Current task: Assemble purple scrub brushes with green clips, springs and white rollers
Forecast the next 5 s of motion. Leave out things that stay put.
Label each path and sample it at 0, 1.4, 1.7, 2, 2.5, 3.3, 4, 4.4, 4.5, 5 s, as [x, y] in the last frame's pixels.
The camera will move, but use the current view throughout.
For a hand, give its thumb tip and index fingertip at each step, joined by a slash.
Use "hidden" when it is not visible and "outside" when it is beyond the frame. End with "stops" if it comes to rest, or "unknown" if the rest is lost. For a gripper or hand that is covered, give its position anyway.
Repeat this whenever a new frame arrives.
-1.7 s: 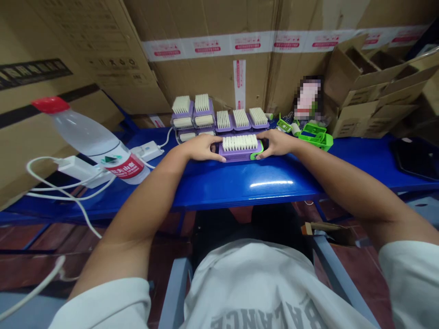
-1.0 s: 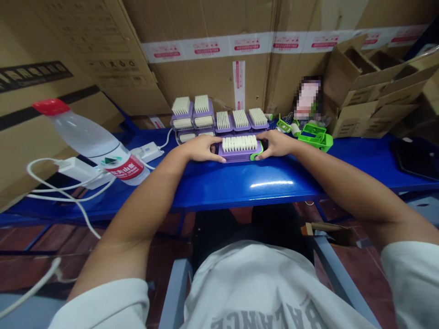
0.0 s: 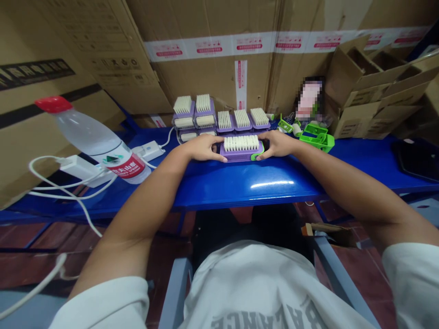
purple scrub brush with white bristles: [241, 148] [242, 148] [241, 148] [241, 149] [241, 149] [240, 163] [232, 150] stops
left hand: [227, 162]/[227, 148] [227, 163]/[228, 147] [227, 163]/[227, 147] [226, 164]/[226, 147] [226, 159]/[226, 148] [230, 160]/[243, 146] [226, 156]/[228, 129] [219, 166]/[226, 136] [218, 167]/[226, 142] [221, 164]/[227, 147]
right hand: [254, 161]/[249, 147] [254, 162]/[252, 149] [253, 162]/[252, 148] [253, 161]/[250, 147] [267, 126]/[268, 118] [280, 118]/[277, 110] [280, 129]/[278, 120] [286, 122]/[285, 116] [284, 122]/[284, 116] [271, 131]/[276, 125]

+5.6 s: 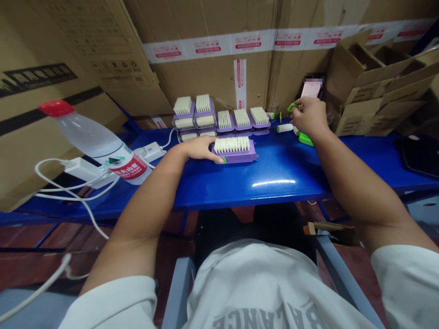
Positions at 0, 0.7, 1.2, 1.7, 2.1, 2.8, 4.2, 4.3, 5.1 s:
green clip with spring: [292, 107] [300, 92] [303, 91] [308, 89] [307, 91] [314, 97] [269, 126] [269, 126] hidden
green clip with spring: hidden [289, 109] [278, 116] [292, 108] [285, 113] [291, 98] [224, 146] [222, 142] hidden
left hand: [223, 163]/[228, 148] [221, 163]/[226, 146] [222, 163]/[226, 145] [221, 163]/[226, 145] [221, 163]/[227, 144] [221, 163]/[226, 145] [233, 126]/[235, 117] [230, 123]/[232, 115] [228, 128]/[230, 117]
right hand: [288, 109]/[286, 108] [291, 91]/[291, 95] [296, 89]/[302, 92] [301, 92]/[305, 94] [299, 92]/[304, 95] [314, 89]/[321, 101] [265, 128]/[274, 120] [266, 128]/[274, 121] unknown

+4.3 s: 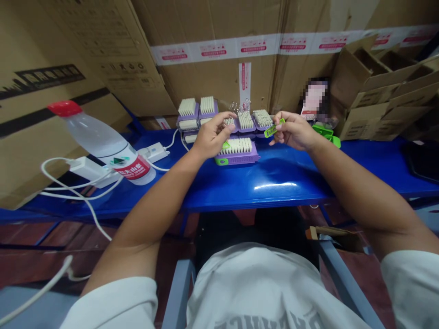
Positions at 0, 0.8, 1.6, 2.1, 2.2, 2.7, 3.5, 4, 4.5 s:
green clip with spring: [274, 129] hidden [278, 138] [281, 132] [281, 132] [282, 131] [282, 129] [281, 134] [282, 150]
left hand: [235, 125]/[236, 117] [233, 130]/[234, 120] [241, 136]/[238, 125] [240, 137]/[240, 126] [240, 138]/[240, 127] [241, 139]/[241, 129] [239, 136]/[239, 129] [237, 133]/[236, 122] [239, 139]/[239, 127]

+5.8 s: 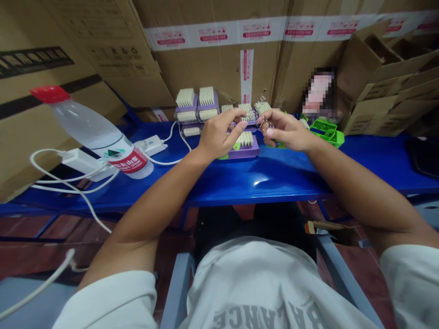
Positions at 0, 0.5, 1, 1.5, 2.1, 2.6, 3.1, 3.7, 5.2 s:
green clip with spring: [279, 143] [270, 145] [274, 150] [282, 151] [279, 150] [280, 155] [283, 156] [273, 150] hidden
green clip with spring: [237, 145] [236, 148] [235, 148] [235, 148] [237, 148] [236, 149] [235, 153] [235, 158] [234, 161]
left hand: [246, 125]/[246, 118] [248, 126]/[242, 123] [245, 127]/[241, 125] [246, 132]/[241, 128] [250, 134]/[244, 128] [251, 138]/[251, 125] [253, 146]/[253, 132] [254, 151]/[250, 134] [253, 151]/[247, 136]
right hand: [264, 132]/[257, 126] [260, 132]/[252, 133] [259, 133]/[251, 133] [262, 125]/[255, 137] [258, 138]/[252, 139] [261, 134]/[255, 147] [262, 136]/[256, 145] [260, 144]/[255, 139] [257, 144]/[252, 135]

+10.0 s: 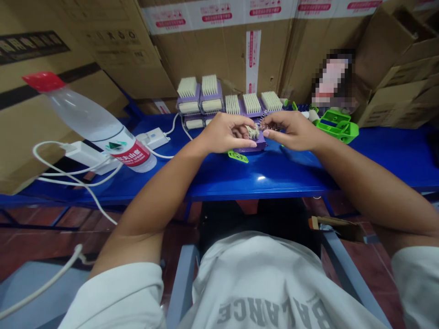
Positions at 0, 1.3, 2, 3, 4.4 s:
green clip with spring: hidden hidden hidden [295, 147] [285, 146]
left hand: [256, 147]/[255, 131] [257, 147]/[255, 132] [256, 148]/[256, 133] [254, 149]/[254, 133] [243, 117]/[240, 109]
right hand: [260, 135]/[257, 133] [262, 135]/[259, 129] [262, 137]/[259, 124] [262, 135]/[264, 126] [284, 90]/[278, 106]

